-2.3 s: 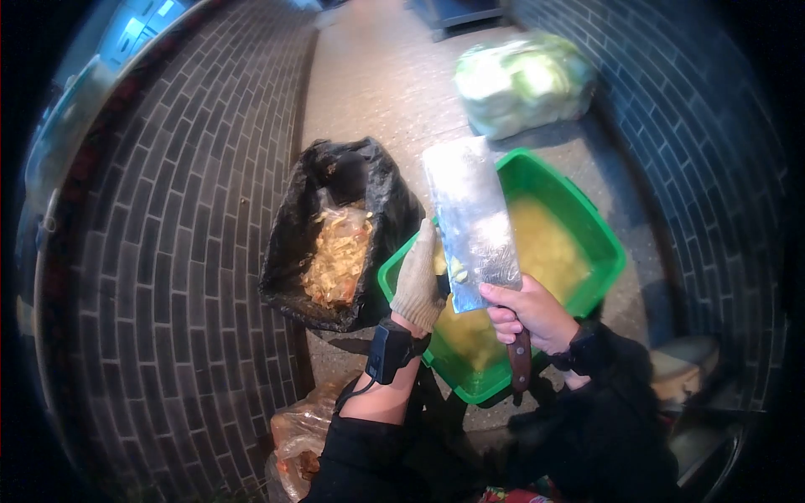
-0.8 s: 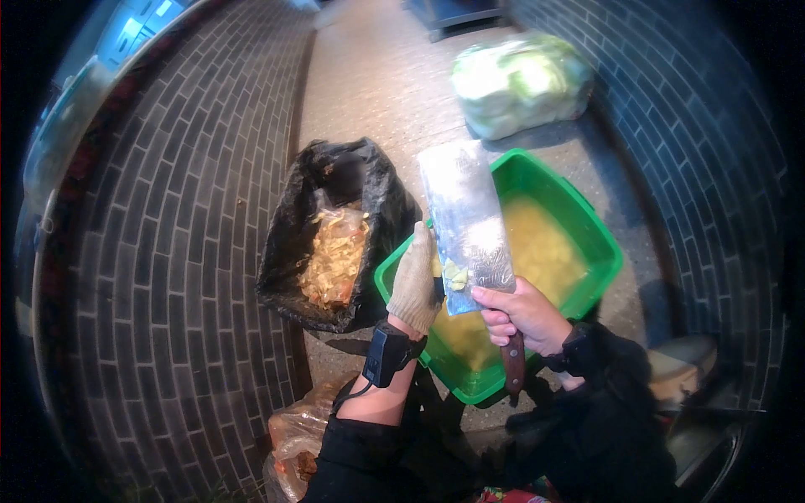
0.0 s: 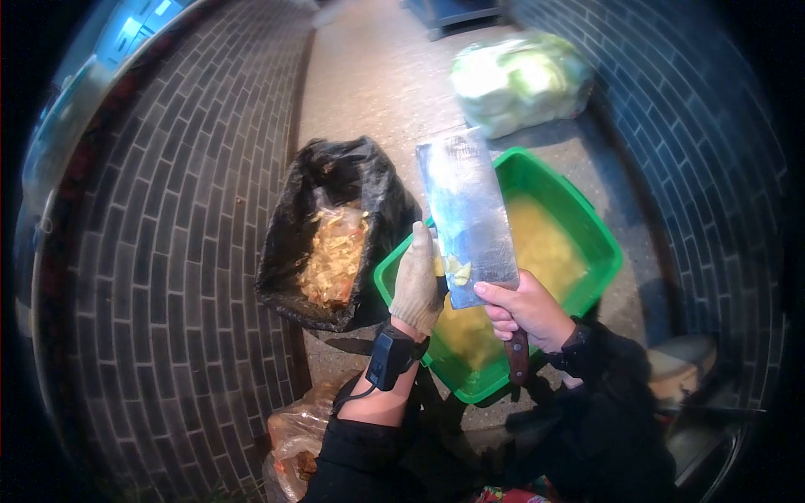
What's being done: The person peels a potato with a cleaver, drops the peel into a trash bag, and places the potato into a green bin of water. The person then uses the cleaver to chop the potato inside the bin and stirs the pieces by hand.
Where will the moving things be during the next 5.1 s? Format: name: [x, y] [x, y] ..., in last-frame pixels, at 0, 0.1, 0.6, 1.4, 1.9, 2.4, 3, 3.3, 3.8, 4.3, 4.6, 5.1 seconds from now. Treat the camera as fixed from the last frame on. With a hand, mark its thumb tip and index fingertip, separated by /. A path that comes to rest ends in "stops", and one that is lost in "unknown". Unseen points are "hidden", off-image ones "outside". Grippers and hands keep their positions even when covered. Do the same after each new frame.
steel cleaver with wooden handle: [472, 238] [470, 238] [465, 244] [465, 238] [475, 233] [477, 232] [396, 245] [396, 247] [477, 209] [519, 211] [457, 245] [443, 221]
peeled potato piece: [438, 262] hidden hidden hidden [437, 262] [437, 262] [324, 259] [284, 279] [324, 279] [368, 278] [410, 271] [394, 251]
left hand: [418, 225]/[451, 230] [421, 227]/[450, 230] [433, 222]/[465, 232] [421, 232]/[454, 236] [411, 228]/[448, 238] [409, 229]/[445, 238] [351, 247]/[331, 254] [298, 264]/[292, 266] [355, 310]/[347, 300] [358, 257]/[371, 265] [385, 240]/[412, 248] [373, 228]/[396, 229]
right hand: [480, 287]/[480, 292] [476, 290]/[479, 295] [472, 290]/[480, 298] [471, 290]/[475, 295] [479, 283]/[482, 288] [481, 281]/[484, 286] [422, 306]/[427, 306] [422, 302]/[425, 301] [492, 270]/[498, 274] [523, 266]/[530, 267] [462, 296]/[467, 304] [457, 270]/[456, 270]

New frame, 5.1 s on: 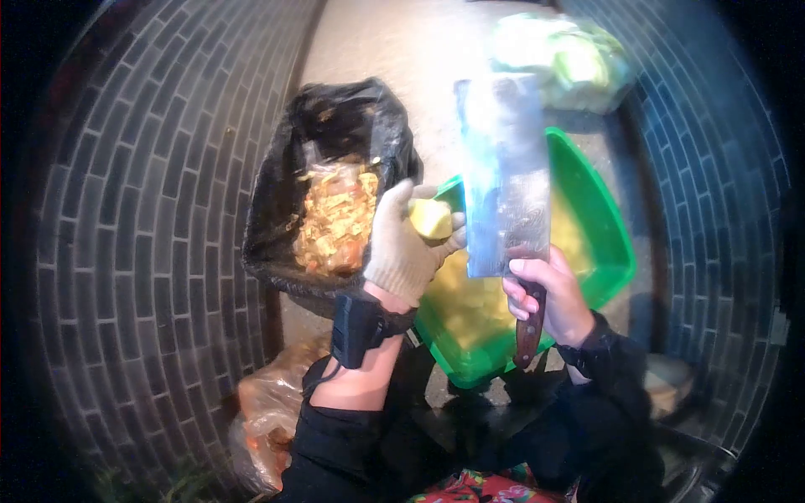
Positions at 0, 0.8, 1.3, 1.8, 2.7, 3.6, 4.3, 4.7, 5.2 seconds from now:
steel cleaver with wooden handle: [507, 197] [535, 198] [575, 172] [556, 177] [428, 249] [462, 191] [466, 191] [472, 190] [462, 195]
peeled potato piece: [430, 219] [455, 224] [485, 242] [451, 228] [460, 223] [466, 234] [466, 235] [473, 238] [472, 247]
left hand: [409, 185]/[436, 191] [440, 197]/[461, 198] [466, 211]/[488, 214] [430, 196]/[454, 209] [471, 244]/[464, 211] [488, 250]/[470, 208] [488, 247]/[470, 211] [498, 255]/[486, 223] [484, 270]/[479, 221]
right hand: [516, 260]/[510, 259] [531, 267]/[529, 266] [538, 243]/[535, 241] [528, 248]/[524, 250] [517, 271]/[513, 255] [526, 266]/[518, 247] [521, 265]/[516, 245] [519, 260]/[518, 242] [516, 264]/[511, 247]

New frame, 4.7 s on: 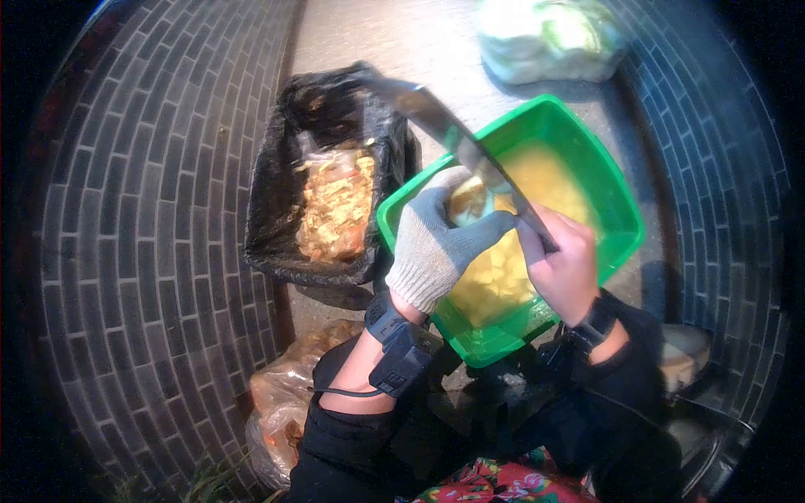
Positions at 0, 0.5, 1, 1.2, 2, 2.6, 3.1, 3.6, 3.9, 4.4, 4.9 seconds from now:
steel cleaver with wooden handle: [463, 151] [453, 157] [422, 205] [421, 203] [447, 159] [449, 156] [451, 152] [441, 161] [437, 152] [443, 157] [447, 160]
peeled potato piece: [470, 202] [470, 212] [480, 197] [464, 213] [458, 223] [368, 197] [377, 182] [428, 194] [428, 193] [433, 196] [448, 205]
left hand: [498, 218]/[482, 186] [485, 236]/[474, 185] [482, 230]/[479, 185] [450, 245]/[476, 194] [449, 245]/[468, 192] [362, 196]/[364, 157] [383, 206]/[377, 149] [446, 218]/[422, 153] [448, 213]/[421, 148] [450, 212]/[433, 153] [470, 236]/[466, 169]
right hand: [521, 221]/[517, 201] [518, 225]/[510, 207] [521, 235]/[504, 199] [508, 239]/[489, 207] [505, 236]/[503, 232] [499, 237]/[492, 219] [505, 236]/[500, 219] [508, 231]/[504, 215] [503, 234]/[496, 215] [499, 232]/[496, 222] [504, 235]/[494, 213]

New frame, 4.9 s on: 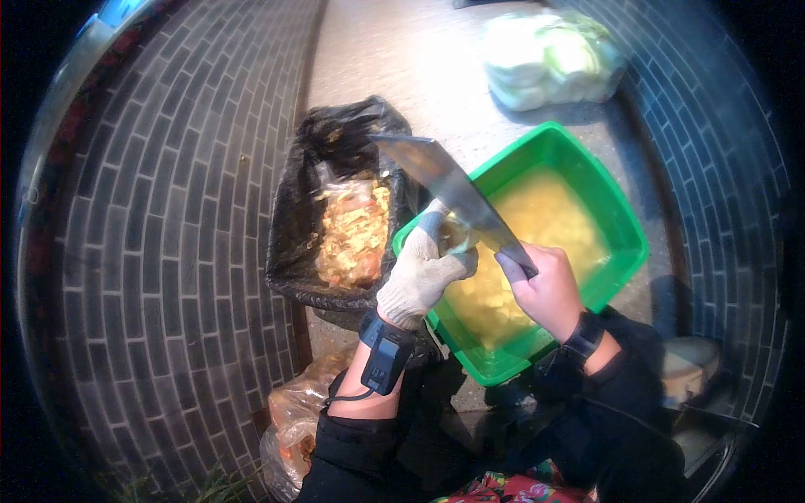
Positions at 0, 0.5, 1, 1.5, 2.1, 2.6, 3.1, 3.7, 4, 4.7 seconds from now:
steel cleaver with wooden handle: [453, 195] [446, 202] [461, 183] [490, 187] [469, 178] [459, 186] [453, 186] [444, 203] [445, 204] [413, 248]
peeled potato piece: [454, 235] [451, 240] [447, 245] [381, 229] [418, 209] [437, 220] [432, 216] [434, 212] [450, 214] [464, 227]
left hand: [473, 262]/[469, 202] [474, 234]/[481, 205] [461, 260]/[469, 218] [378, 211]/[360, 182] [427, 224]/[417, 181] [464, 234]/[439, 189] [456, 227]/[428, 191] [453, 225]/[442, 192] [460, 227]/[455, 201] [465, 222]/[469, 210]
right hand: [504, 260]/[495, 241] [503, 259]/[491, 241] [494, 262]/[489, 255] [503, 257]/[512, 272] [507, 255]/[506, 255] [504, 260]/[499, 242] [499, 257]/[498, 247] [499, 262]/[489, 247] [503, 261]/[494, 242] [499, 259]/[492, 239]

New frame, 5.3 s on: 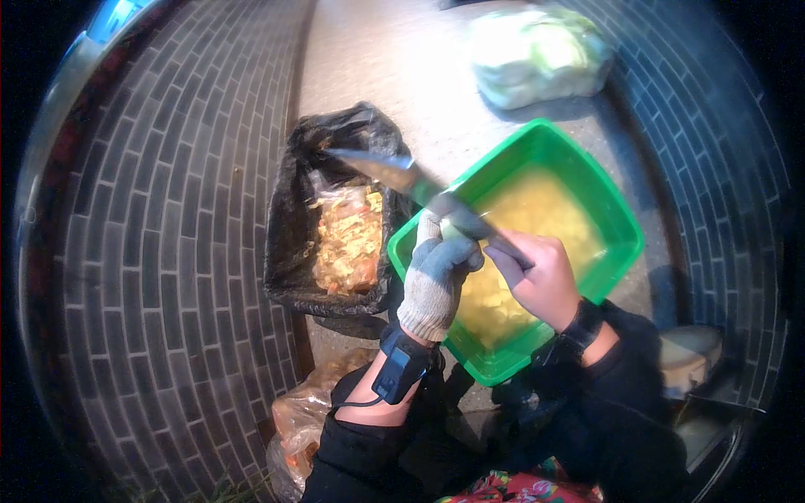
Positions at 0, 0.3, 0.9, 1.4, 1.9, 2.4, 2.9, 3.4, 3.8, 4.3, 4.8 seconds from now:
steel cleaver with wooden handle: [428, 195] [444, 189] [454, 183] [442, 226] [431, 193] [431, 188] [481, 162] [493, 146] [658, 117] [726, 186] [713, 190]
peeled potato piece: [457, 231] [468, 237] [468, 245] [463, 234] [465, 248] [455, 254] [425, 236] hidden hidden hidden hidden
left hand: [468, 242]/[464, 216] [481, 250]/[476, 218] [487, 248]/[479, 216] [475, 239]/[473, 218] [479, 267]/[483, 215] [468, 276]/[482, 231] [422, 220]/[430, 209] [314, 214]/[327, 215] [463, 271]/[460, 253] [474, 252]/[454, 246] [521, 263]/[505, 257]
right hand: [497, 253]/[488, 233] [497, 248]/[494, 232] [501, 256]/[495, 243] [496, 252]/[489, 238] [498, 254]/[493, 239] [504, 258]/[494, 247] [512, 245]/[513, 237] [536, 227]/[536, 220] [652, 185]/[647, 181] [710, 203]/[704, 205] [700, 205]/[698, 215]

